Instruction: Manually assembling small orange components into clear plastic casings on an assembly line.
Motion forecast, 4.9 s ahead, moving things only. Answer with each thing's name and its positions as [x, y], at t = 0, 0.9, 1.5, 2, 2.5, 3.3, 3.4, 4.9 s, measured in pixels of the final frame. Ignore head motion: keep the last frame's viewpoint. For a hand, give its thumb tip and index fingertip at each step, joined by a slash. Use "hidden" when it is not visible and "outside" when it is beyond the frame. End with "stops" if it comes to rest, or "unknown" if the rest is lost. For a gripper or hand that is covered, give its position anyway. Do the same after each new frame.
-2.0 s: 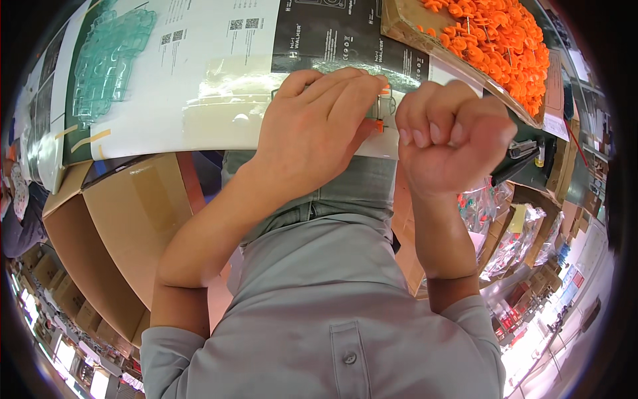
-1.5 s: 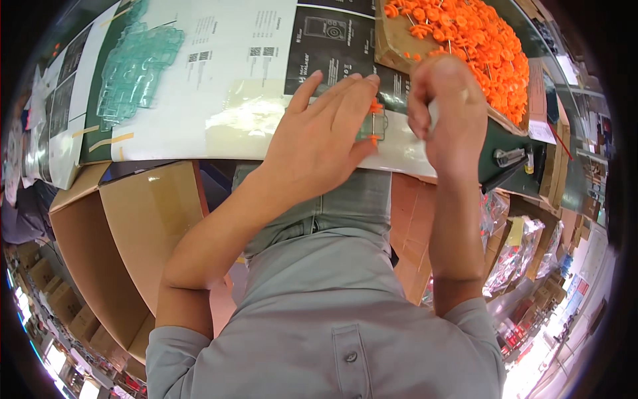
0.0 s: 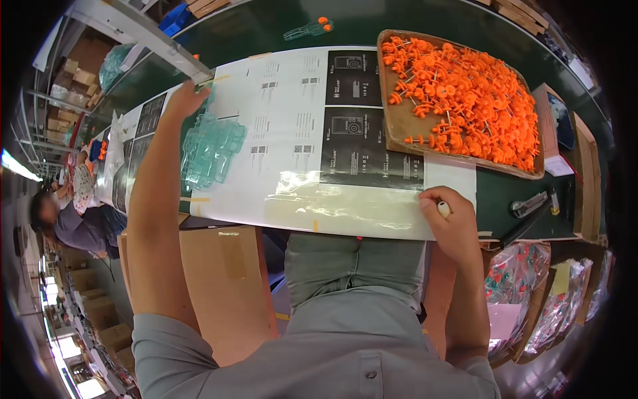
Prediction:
white squeeze bottle with needle tip: [444, 208] [402, 100] [418, 148] [430, 206] [418, 226] [439, 220] [438, 222] [418, 188]
clear green plastic casing: [202, 98] [328, 184] [367, 218] [358, 208] [358, 208] [358, 208] [358, 208] [360, 203]
metal axle with orange gears: hidden hidden hidden [403, 189] [387, 214] [395, 220] [395, 220] [391, 203]
left hand: [205, 90]/[196, 79] [339, 206]/[352, 185] [378, 237]/[388, 219] [372, 203]/[376, 178] [370, 224]/[373, 188] [381, 237]/[380, 195] [380, 237]/[379, 194] [379, 211]/[386, 184]
right hand: [425, 203]/[426, 199] [399, 98]/[402, 88] [408, 70]/[416, 73] [413, 164]/[396, 165] [398, 181]/[387, 184] [507, 187]/[481, 218] [505, 188]/[478, 220] [451, 145]/[438, 168]

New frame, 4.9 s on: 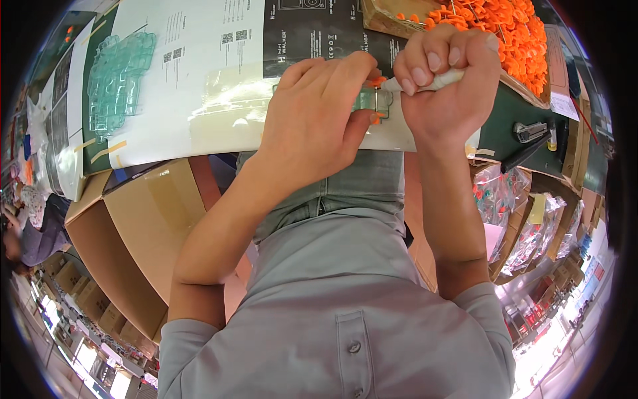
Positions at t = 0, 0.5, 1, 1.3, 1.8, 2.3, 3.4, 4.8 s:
white squeeze bottle with needle tip: [429, 82] [429, 39] [438, 116] [436, 126] [427, 119] [449, 75] [426, 128] [471, 38]
metal axle with orange gears: [377, 100] [377, 101] [378, 99] [380, 107] [378, 103] [379, 98] outside outside
metal axle with orange gears: hidden hidden hidden hidden hidden hidden [398, 22] [411, 21]
left hand: [360, 111]/[373, 72] [363, 109]/[369, 59] [362, 113]/[374, 74] [365, 115]/[376, 74] [369, 112]/[371, 72] [364, 119]/[368, 71] unknown
right hand: [483, 35]/[462, 59] outside/[405, 21] [517, 85]/[463, 99] [520, 115]/[454, 113] [497, 107]/[436, 109] [458, 22]/[442, 52] [405, 117]/[406, 105] [444, 24]/[444, 22]

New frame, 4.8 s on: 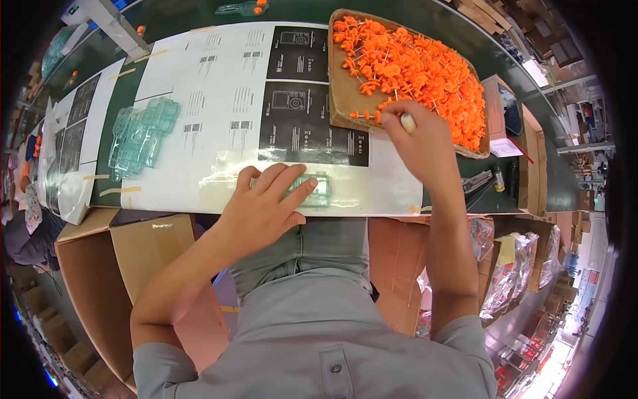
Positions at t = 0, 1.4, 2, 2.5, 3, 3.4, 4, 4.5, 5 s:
white squeeze bottle with needle tip: [408, 123] [380, 169] [413, 179] [418, 195] [411, 195] [398, 205] [390, 194] [380, 173] [373, 169]
clear green plastic casing: [291, 190] [308, 180] stops
metal axle with orange gears: [367, 116] [345, 169] [354, 194] [362, 202] [356, 198] [346, 192] [335, 181] stops
left hand: [299, 213]/[309, 184] [327, 182]/[333, 137] [343, 213]/[344, 165] [351, 223]/[350, 178] [345, 221]/[346, 178] [338, 211]/[341, 171] [327, 191]/[337, 159] stops
right hand: [387, 117]/[389, 114] [351, 133]/[340, 146] [490, 150]/[461, 178] [498, 175]/[463, 203] [491, 172]/[456, 197] [475, 172]/[440, 197] [442, 154]/[415, 174] [437, 142]/[408, 163] [430, 138]/[402, 158]

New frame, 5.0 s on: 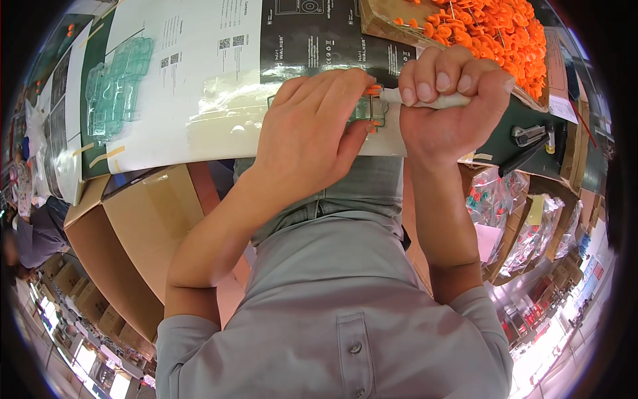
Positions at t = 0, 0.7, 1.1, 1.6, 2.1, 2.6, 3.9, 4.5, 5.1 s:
white squeeze bottle with needle tip: [427, 99] [441, 65] [440, 122] [428, 127] [420, 46] [397, 106] [428, 119] [422, 76] [407, 111]
clear green plastic casing: [328, 109] [319, 107] [319, 109] [307, 106] [313, 122] [322, 129] [263, 108] [239, 134] [286, 132]
metal axle with orange gears: [372, 109] [277, 102] [295, 128] [275, 100] [325, 198] [337, 201] [245, 104] [232, 142] [308, 136]
left hand: [359, 122]/[370, 82] [362, 119]/[365, 66] [363, 123]/[367, 82] [364, 121]/[367, 86] [362, 121]/[356, 78] [347, 119]/[337, 57] [349, 121]/[368, 79] [353, 120]/[355, 75] [353, 117]/[353, 59]
right hand: [508, 73]/[468, 90] [430, 23]/[422, 62] [520, 83]/[471, 97] [489, 104]/[438, 113] [397, 6]/[395, 56] [375, 96]/[377, 76] [493, 85]/[442, 106] [420, 21]/[411, 56] [374, 114]/[373, 78]

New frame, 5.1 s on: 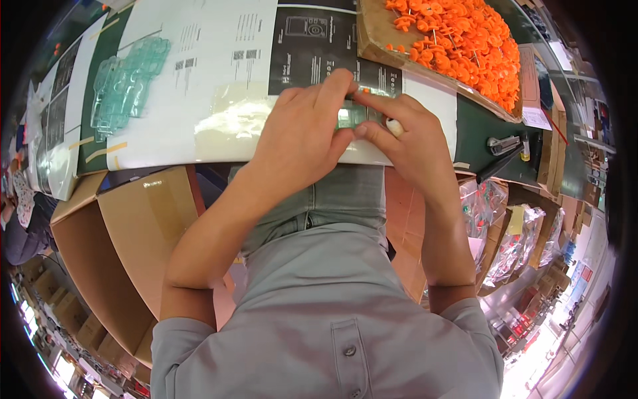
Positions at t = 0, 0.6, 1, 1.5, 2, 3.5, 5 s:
white squeeze bottle with needle tip: [395, 127] [411, 160] [431, 150] [437, 152] [443, 138] [477, 116] [443, 152]
clear green plastic casing: hidden hidden hidden [105, 69] [320, 120] [345, 130] [333, 130]
metal axle with orange gears: [402, 50] [402, 50] [402, 50] [402, 50] [402, 50] [382, 122] [367, 131]
left hand: [348, 132]/[352, 80] outside [118, 28]/[115, 10] [112, 69]/[103, 57] [322, 155]/[347, 120] [363, 145]/[377, 78] [355, 144]/[374, 110]
right hand: [366, 129]/[366, 98] [395, 153]/[397, 139] [412, 140]/[408, 130] [417, 142]/[409, 132] [422, 128]/[418, 119] [444, 92]/[440, 95] [515, 124]/[478, 137]

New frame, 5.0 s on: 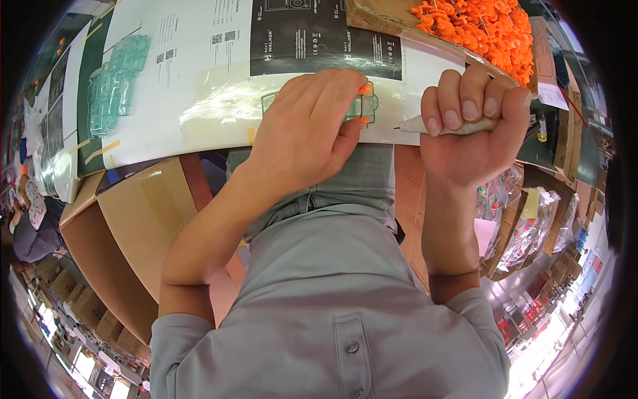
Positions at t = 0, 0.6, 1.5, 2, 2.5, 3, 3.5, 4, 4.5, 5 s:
white squeeze bottle with needle tip: [449, 125] [415, 86] [397, 64] [422, 117] [421, 66] [396, 111] [414, 122] [422, 129] [440, 123] [429, 124]
clear green plastic casing: [321, 105] [320, 106] [318, 106] [317, 104] [316, 105] [326, 106] [327, 88] hidden hidden hidden
metal axle with orange gears: [364, 105] [362, 104] [364, 104] [365, 103] [363, 113] [355, 102] [353, 91] outside stops
left hand: [348, 119]/[364, 79] [347, 118]/[353, 73] [351, 117]/[356, 79] [354, 119]/[360, 80] [350, 124]/[352, 81] [341, 128]/[338, 80] [330, 107]/[333, 57] unknown
right hand: [532, 93]/[490, 107] [487, 49]/[452, 71] [425, 12]/[417, 46] [490, 82]/[445, 105] [396, 22]/[392, 68] [368, 105]/[369, 77] [390, 121]/[392, 99] [402, 118]/[402, 106] [414, 113]/[410, 104] [408, 109]/[407, 104]

